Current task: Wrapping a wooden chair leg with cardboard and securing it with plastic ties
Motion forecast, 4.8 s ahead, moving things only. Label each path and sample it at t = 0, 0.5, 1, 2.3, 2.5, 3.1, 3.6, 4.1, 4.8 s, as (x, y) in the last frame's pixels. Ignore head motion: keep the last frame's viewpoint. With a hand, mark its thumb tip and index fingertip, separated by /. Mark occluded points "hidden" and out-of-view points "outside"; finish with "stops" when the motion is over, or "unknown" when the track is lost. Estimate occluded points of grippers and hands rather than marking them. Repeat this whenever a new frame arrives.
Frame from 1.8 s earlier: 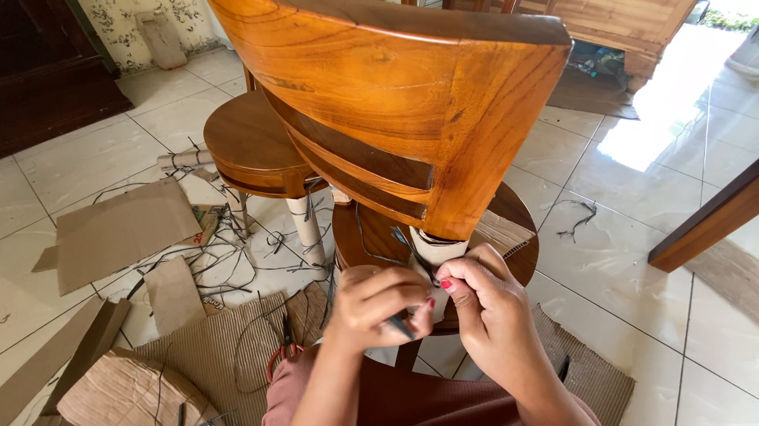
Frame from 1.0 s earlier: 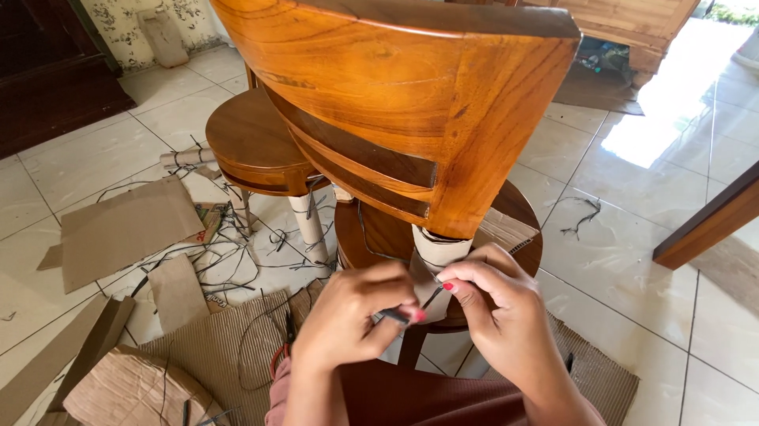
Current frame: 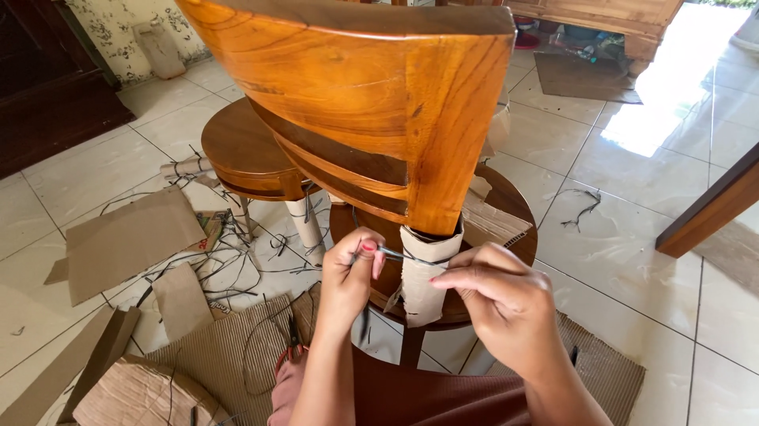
black plastic tie: (422, 260) (443, 254) (460, 264) (426, 258) (433, 256) (434, 264) (432, 265) (421, 262) (413, 248)
black plastic tie: (364, 317) (403, 315) (413, 301) (381, 258) (374, 263) (385, 270) (389, 296) (378, 279) (377, 302)
left hand: (374, 242)/(387, 254) (430, 301)/(428, 305) (451, 287)/(450, 289) (417, 261)/(410, 256) (409, 258)/(397, 258) (416, 271)/(406, 267) (420, 281)/(419, 277) (414, 258)/(412, 258) (410, 258)/(390, 260)
right hand: (455, 286)/(436, 284) (473, 256)/(473, 250) (470, 274)/(475, 275) (456, 281)/(451, 280) (462, 281)/(456, 280) (465, 291)/(456, 288) (406, 291)/(411, 288) (434, 282)/(427, 272) (428, 274)/(425, 261)

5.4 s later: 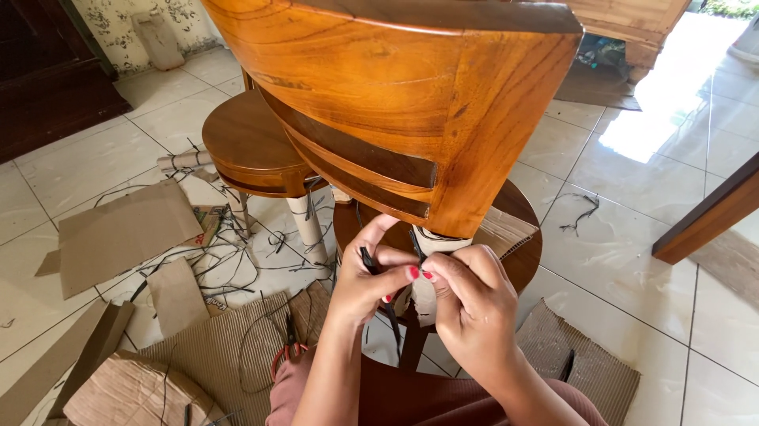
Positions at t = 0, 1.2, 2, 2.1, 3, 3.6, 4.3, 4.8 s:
black plastic tie: (421, 256) (427, 257) (426, 254) (426, 256) (426, 256) (437, 262) (444, 267) (446, 263)
black plastic tie: (382, 296) (384, 249) (385, 252) (385, 250) (386, 263) (394, 267) (403, 272) (333, 268)
left hand: (415, 275)/(403, 214) (405, 251)/(383, 239) (414, 262)/(407, 253) (410, 255)/(406, 245) (410, 266)/(407, 262) (362, 234)/(368, 234) (420, 276)/(426, 267) (299, 270)/(356, 251)
right hand: (433, 273)/(428, 261) (458, 280)/(475, 277) (432, 273)/(439, 234) (433, 275)/(435, 234) (446, 281)/(451, 277) (465, 285)/(461, 292) (467, 291)/(467, 290) (478, 296)/(480, 271)

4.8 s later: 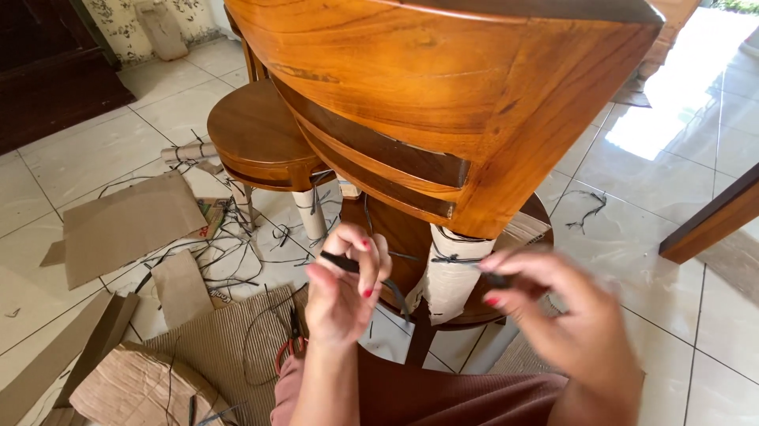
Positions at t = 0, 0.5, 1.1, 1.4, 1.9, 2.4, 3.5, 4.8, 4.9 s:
black plastic tie: (346, 264) (463, 260) (523, 259) (493, 275) (404, 244) hidden hidden (419, 299) (418, 297)
left hand: (312, 266)/(369, 247) (280, 250)/(325, 229) (401, 292)/(417, 276) (415, 309)/(435, 259) (428, 314)/(440, 284) (427, 316)/(424, 299) (427, 273)/(433, 260) (413, 284)/(406, 284) (399, 293)/(399, 296)
right hand: (494, 295)/(497, 269) (586, 290)/(566, 282) (515, 259)/(501, 229) (471, 296)/(489, 285) (460, 312)/(453, 293) (442, 314)/(434, 270) (437, 301)/(443, 265) (443, 319)/(439, 314) (439, 309)/(436, 305)

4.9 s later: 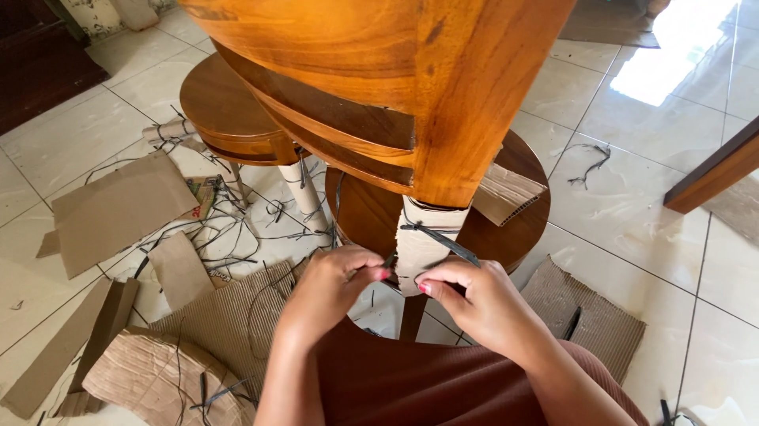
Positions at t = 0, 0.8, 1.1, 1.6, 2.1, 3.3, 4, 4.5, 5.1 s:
black plastic tie: (403, 275) (523, 226) (504, 215) (371, 211) (368, 269) (369, 274) (371, 252) (379, 271) (397, 258)
left hand: (383, 272)/(383, 275) (434, 205)/(442, 217) (435, 202)/(447, 205) (400, 223)/(407, 213) (383, 262)/(383, 265) (392, 269)/(398, 266) (382, 251)/(372, 253) (398, 276)/(378, 264) (373, 241)/(379, 247)
right hand: (425, 286)/(422, 282) (429, 296)/(432, 303) (460, 308)/(456, 313) (434, 301)/(439, 305) (405, 256)/(414, 263) (408, 283)/(396, 272) (395, 268)/(385, 266) (406, 287)/(396, 272) (409, 281)/(414, 283)

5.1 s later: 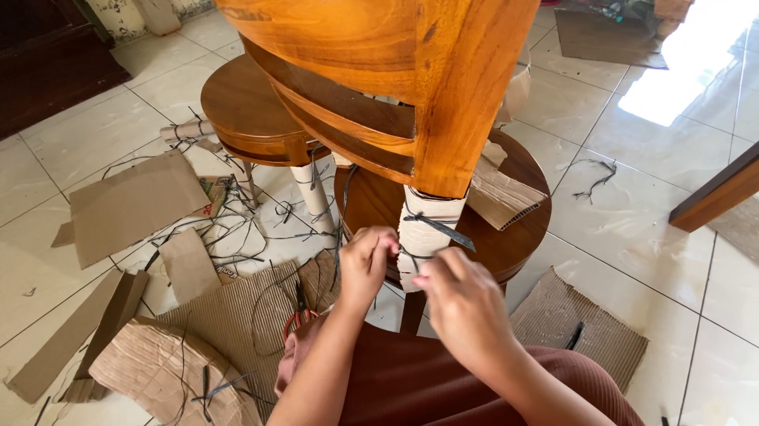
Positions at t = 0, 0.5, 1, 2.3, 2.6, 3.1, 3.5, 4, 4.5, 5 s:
black plastic tie: (413, 256) (411, 252) (412, 249) (434, 261) (401, 266) (404, 260) (413, 245) (409, 237) (419, 252) (418, 251)
left hand: (389, 239)/(395, 245) (395, 213)/(401, 222) (368, 232)/(386, 244) (417, 269)/(419, 266) (407, 263)/(407, 261) (413, 258)/(408, 250) (404, 246)/(402, 236) (409, 253)/(360, 227) (412, 261)/(396, 215) (410, 264)/(382, 235)
right hand: (424, 277)/(430, 278) (419, 290)/(416, 287) (430, 283)/(438, 280) (398, 289)/(405, 289) (421, 273)/(416, 265) (426, 273)/(412, 256) (432, 268)/(416, 252) (430, 261)/(415, 245) (433, 264)/(421, 250) (418, 265)/(417, 252)

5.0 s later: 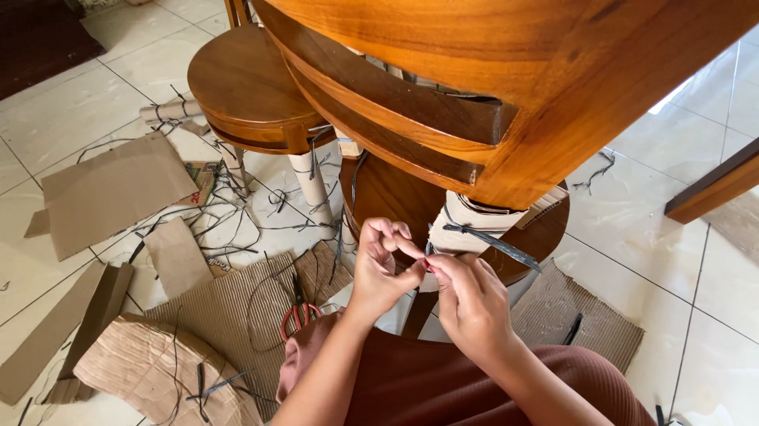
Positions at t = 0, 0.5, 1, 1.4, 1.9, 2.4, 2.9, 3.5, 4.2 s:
black plastic tie: (428, 251) (425, 260) (430, 256) (451, 247) (451, 247) hidden hidden hidden hidden
thin black plastic tie: hidden hidden hidden hidden (283, 411) (283, 411) (268, 368) (250, 316) (308, 351)
left hand: (421, 266)/(391, 235) (414, 268)/(380, 263) (422, 246)/(394, 242) (371, 289)/(366, 282) (318, 358)/(326, 352) (336, 370)/(337, 369) (300, 366)/(284, 363) (257, 321)/(248, 306) (348, 336)/(357, 327)
right hand: (433, 270)/(434, 257) (436, 278)/(438, 269) (449, 283)/(453, 280) (479, 370)/(471, 357) (473, 291)/(487, 290) (559, 271)/(555, 273) (532, 303)/(529, 306) (516, 300)/(525, 302) (528, 311)/(535, 315)

